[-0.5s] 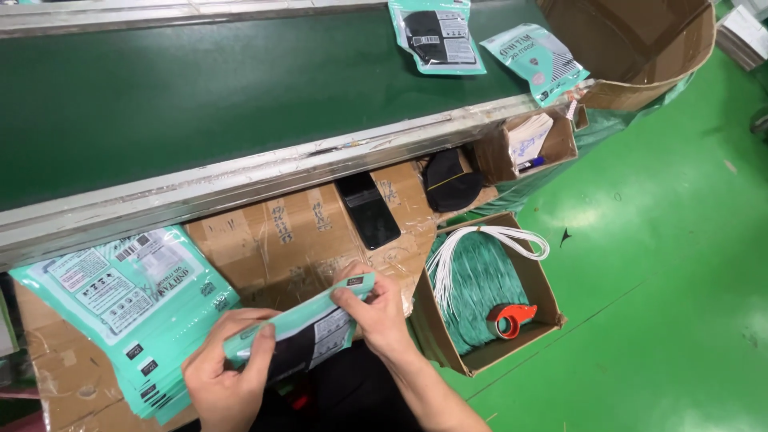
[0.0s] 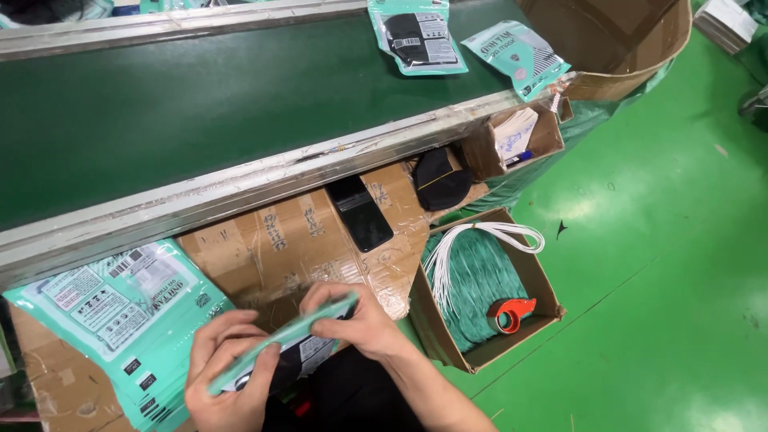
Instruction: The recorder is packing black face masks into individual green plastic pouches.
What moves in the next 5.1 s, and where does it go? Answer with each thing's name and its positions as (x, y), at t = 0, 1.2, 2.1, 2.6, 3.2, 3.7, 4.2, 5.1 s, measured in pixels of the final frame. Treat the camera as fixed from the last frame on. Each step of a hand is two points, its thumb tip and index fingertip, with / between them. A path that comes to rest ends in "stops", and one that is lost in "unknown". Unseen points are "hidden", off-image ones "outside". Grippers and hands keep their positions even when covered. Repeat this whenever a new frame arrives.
green plastic pouch of black masks: (289, 347) (303, 103) (365, 64) stops
stack of black face masks: hidden outside outside (12, 104) (317, 260) (333, 274) (340, 282) (245, 310)
left hand: (277, 345)/(266, 336) (80, 354)/outside outside (40, 136)/(36, 112) (302, 286)/(281, 256) (342, 318)/(282, 257) (339, 307)/(296, 257) (163, 331)/(157, 324)
right hand: (315, 329)/(315, 320) (323, 174)/(313, 175) (256, 285)/(247, 269) (265, 273)/(256, 262) (342, 274)/(342, 230) (333, 295)/(360, 223) (340, 306)/(354, 248) (269, 276)/(268, 259)

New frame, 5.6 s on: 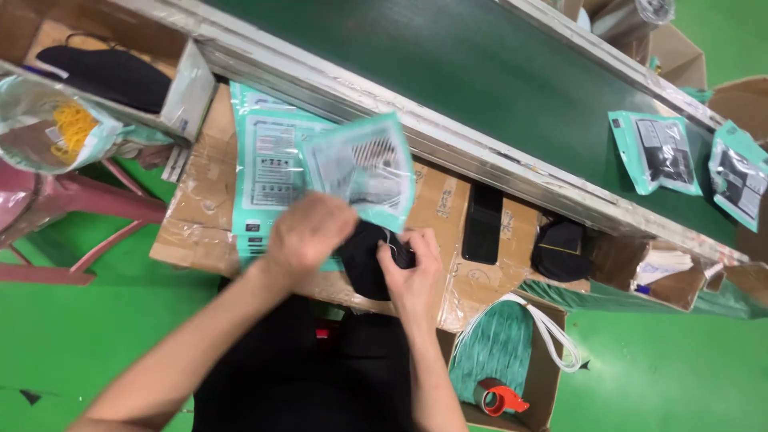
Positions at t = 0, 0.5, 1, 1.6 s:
stack of black face masks: (376, 257) (407, 240) (407, 201) (400, 273)
green plastic pouch with printed window: (360, 169) (372, 195) (391, 192) (380, 265)
left hand: (350, 224)/(352, 217) (387, 251)/(384, 238) (426, 315)/(429, 308) (328, 258)/(343, 250)
right hand: (381, 245)/(393, 236) (419, 243)/(436, 229) (429, 264)/(423, 260) (494, 300)/(520, 284)

